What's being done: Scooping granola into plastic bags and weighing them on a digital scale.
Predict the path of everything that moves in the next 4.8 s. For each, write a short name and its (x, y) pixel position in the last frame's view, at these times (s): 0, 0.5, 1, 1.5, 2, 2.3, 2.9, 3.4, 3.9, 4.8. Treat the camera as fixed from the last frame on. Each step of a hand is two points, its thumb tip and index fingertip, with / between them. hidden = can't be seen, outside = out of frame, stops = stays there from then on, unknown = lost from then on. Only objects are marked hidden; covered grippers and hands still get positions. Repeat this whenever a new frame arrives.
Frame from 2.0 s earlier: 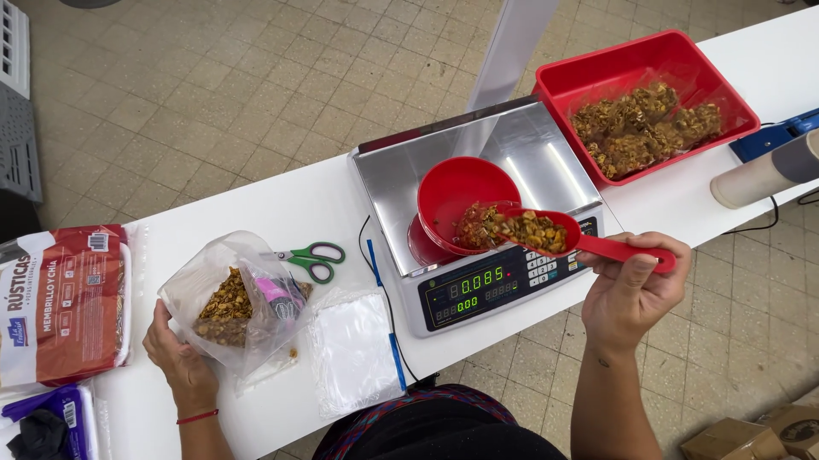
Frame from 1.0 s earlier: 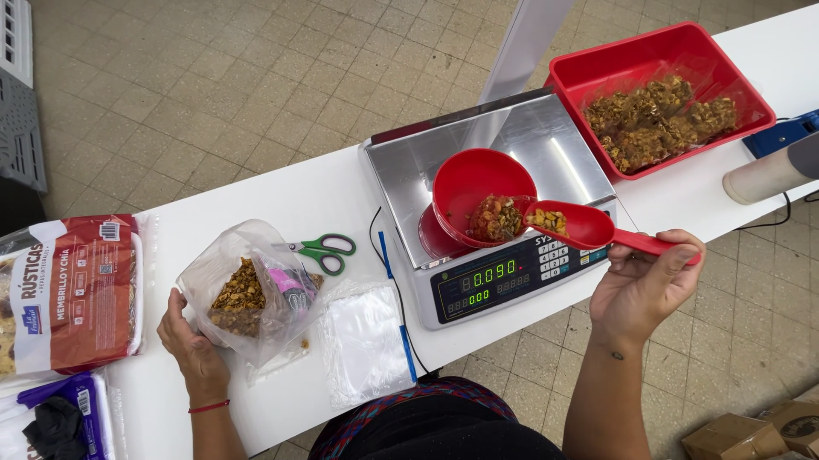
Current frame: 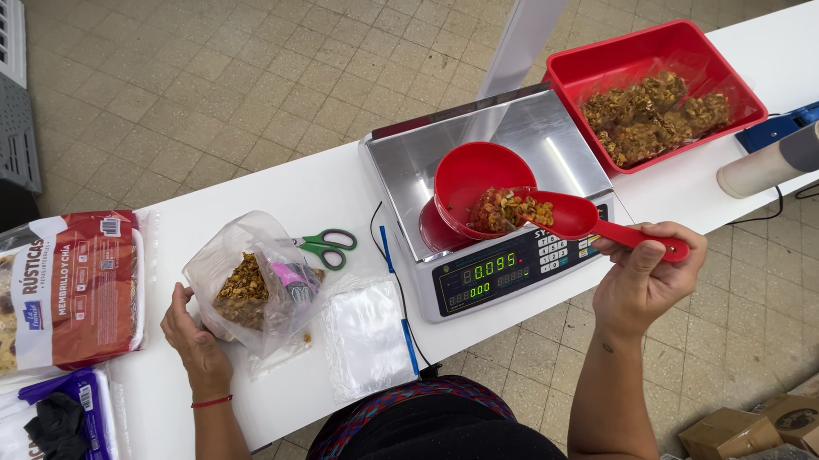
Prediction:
red plastic scoop: (591, 222) (612, 231) (590, 229) (599, 228) (615, 227) (609, 228) (245, 292) (259, 291) (193, 283) outside
left hand: (197, 339)/(176, 286) (197, 340)/(180, 286) (197, 340)/(178, 287) (196, 341)/(176, 288) (195, 340)/(177, 288) (200, 343)/(175, 289) (275, 344)/(189, 284) (265, 338)/(184, 284) (262, 351)/(173, 289) unknown
right hand: (657, 244)/(654, 229) (694, 258)/(678, 240) (647, 256)/(647, 236) (662, 253)/(662, 236) (698, 253)/(678, 238) (691, 257)/(672, 238) (256, 298)/(249, 288) (299, 286)/(316, 251) (201, 271)/(194, 263) (23, 413)/outside

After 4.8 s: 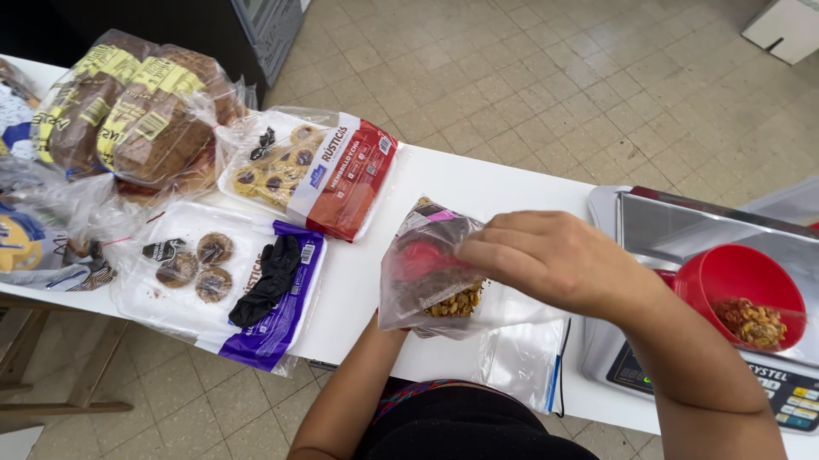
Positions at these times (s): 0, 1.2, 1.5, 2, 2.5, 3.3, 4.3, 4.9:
red plastic scoop: (442, 257) (471, 267) (501, 326) (477, 292) (495, 335) (496, 356) (431, 395) (466, 358)
large clear granola bag with pink label: hidden (464, 295) (471, 309) (467, 335) (473, 352) (472, 359) (460, 354) (455, 338)
right hand: (471, 268)/(455, 254) (480, 284)/(480, 277) (516, 338)/(510, 339) (482, 309)/(479, 305) (516, 304)/(508, 329) (525, 342)/(509, 354) (439, 421)/(420, 400) (480, 368)/(462, 361)

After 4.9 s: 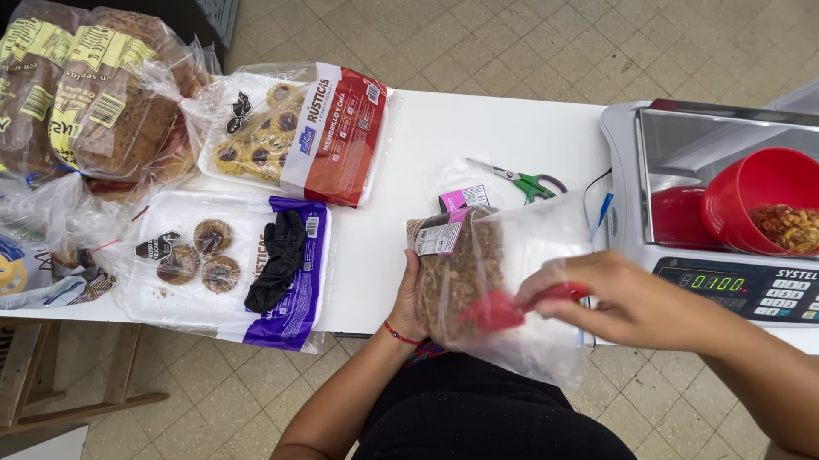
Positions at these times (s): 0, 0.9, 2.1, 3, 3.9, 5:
red plastic scoop: (518, 305) (514, 322) (482, 263) (475, 288) (504, 289) (510, 309)
large clear granola bag with pink label: (486, 284) (475, 286) (470, 301) (471, 309) (487, 316) (456, 305)
left hand: (409, 250)/(461, 241) (382, 246)/(454, 236) (398, 247)/(466, 242) (399, 233)/(475, 232) (420, 227)/(477, 225) (392, 243)/(465, 231)
right hand: (537, 314)/(513, 309) (529, 340)/(507, 331) (501, 293)/(481, 270) (498, 316)/(471, 292) (529, 308)/(497, 296) (519, 302)/(517, 300)

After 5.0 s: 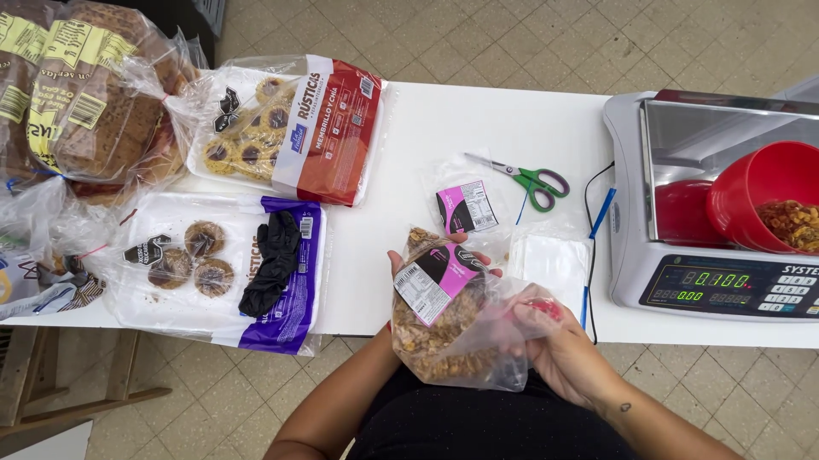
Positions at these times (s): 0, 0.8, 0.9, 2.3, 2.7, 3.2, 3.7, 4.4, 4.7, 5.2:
red plastic scoop: (509, 317) (512, 278) (517, 278) (489, 212) (485, 220) (438, 202) (429, 261) (428, 227) (416, 206) (434, 177)
large clear granola bag with pink label: (454, 313) (459, 299) (461, 299) (462, 219) (450, 250) (433, 235) (429, 241) (430, 230) (435, 232) (415, 217)
left hand: (388, 250)/(462, 237) (381, 274)/(431, 244) (383, 273)/(435, 244) (400, 190)/(455, 194) (396, 245)/(431, 247) (396, 295)/(355, 244) (403, 293)/(351, 242) (392, 273)/(364, 222) (415, 279)/(413, 228) (449, 241)/(452, 216)
right hand: (519, 310)/(517, 308) (521, 281)/(526, 296) (528, 272)/(527, 287) (511, 202)/(503, 202) (461, 224)/(471, 230) (419, 224)/(443, 222) (431, 279)/(418, 267) (432, 260)/(431, 250) (413, 211)/(432, 214) (430, 189)/(440, 181)

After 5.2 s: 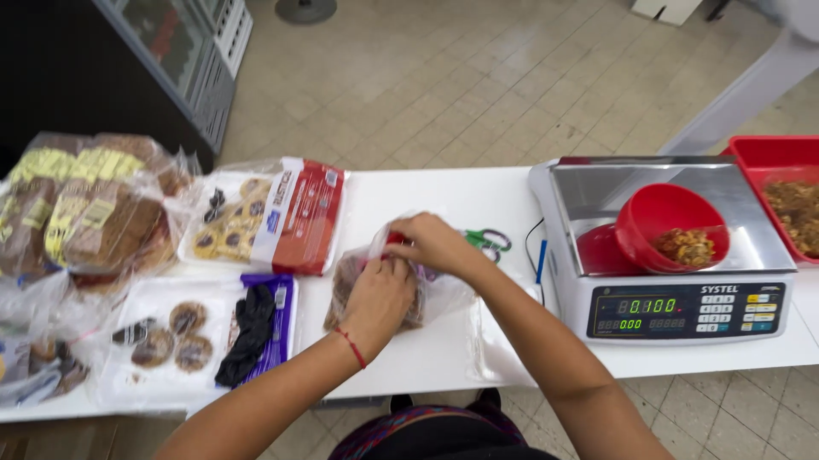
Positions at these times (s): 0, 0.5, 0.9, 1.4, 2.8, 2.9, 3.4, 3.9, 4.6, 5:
red plastic scoop: (394, 245) (396, 250) (391, 219) (406, 226) (393, 290) (393, 290) (393, 290) (393, 290) hidden hidden
large clear granola bag with pink label: (384, 284) (394, 278) (394, 257) (388, 259) (362, 269) (362, 269) (362, 269) (362, 269) (362, 269) hidden
small clear bag of granola: (685, 247) (685, 247) (685, 247) (685, 247) (685, 247) (685, 247) (685, 248) (724, 221) outside outside
left hand: (409, 298)/(410, 275) (388, 298)/(398, 303) (349, 292)/(364, 285) (337, 301)/(355, 298) (511, 307)/(511, 283) (512, 306)/(511, 290) (527, 297)/(528, 287) (761, 282)/(720, 194) outside outside
right hand: (382, 251)/(391, 244) (400, 248)/(412, 237) (394, 214)/(400, 208) (406, 223)/(411, 218) (722, 306)/(757, 276) (732, 287)/(767, 241) (732, 232)/(737, 231) (815, 184)/outside outside outside

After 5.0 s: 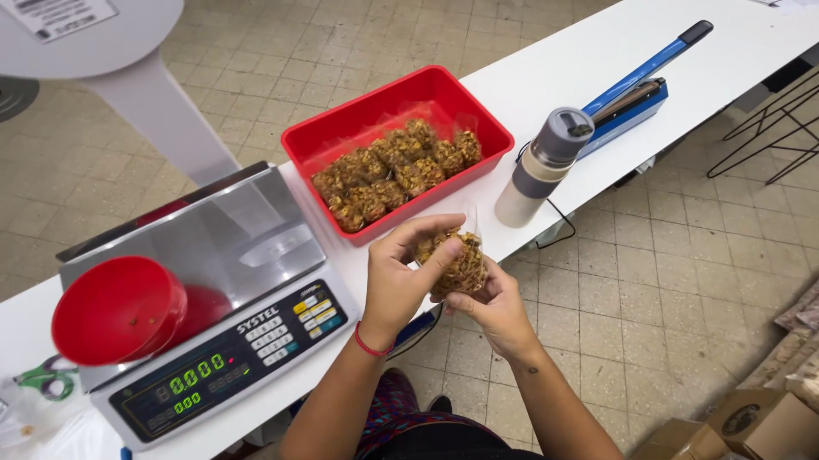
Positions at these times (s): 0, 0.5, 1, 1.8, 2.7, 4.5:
small clear bag of granola: (453, 263) (450, 204) (443, 164) (474, 139) (471, 85) hidden
left hand: (462, 242)/(453, 214) (450, 143)/(457, 143) (437, 96)/(446, 96) (480, 79)/(482, 80) (473, 60)/(475, 69) (392, 327)/(391, 317)
right hand: (444, 295)/(452, 258) (488, 211)/(488, 219) (481, 183)/(478, 182) (497, 167)/(475, 155) (483, 248)/(480, 255) (403, 341)/(408, 356)

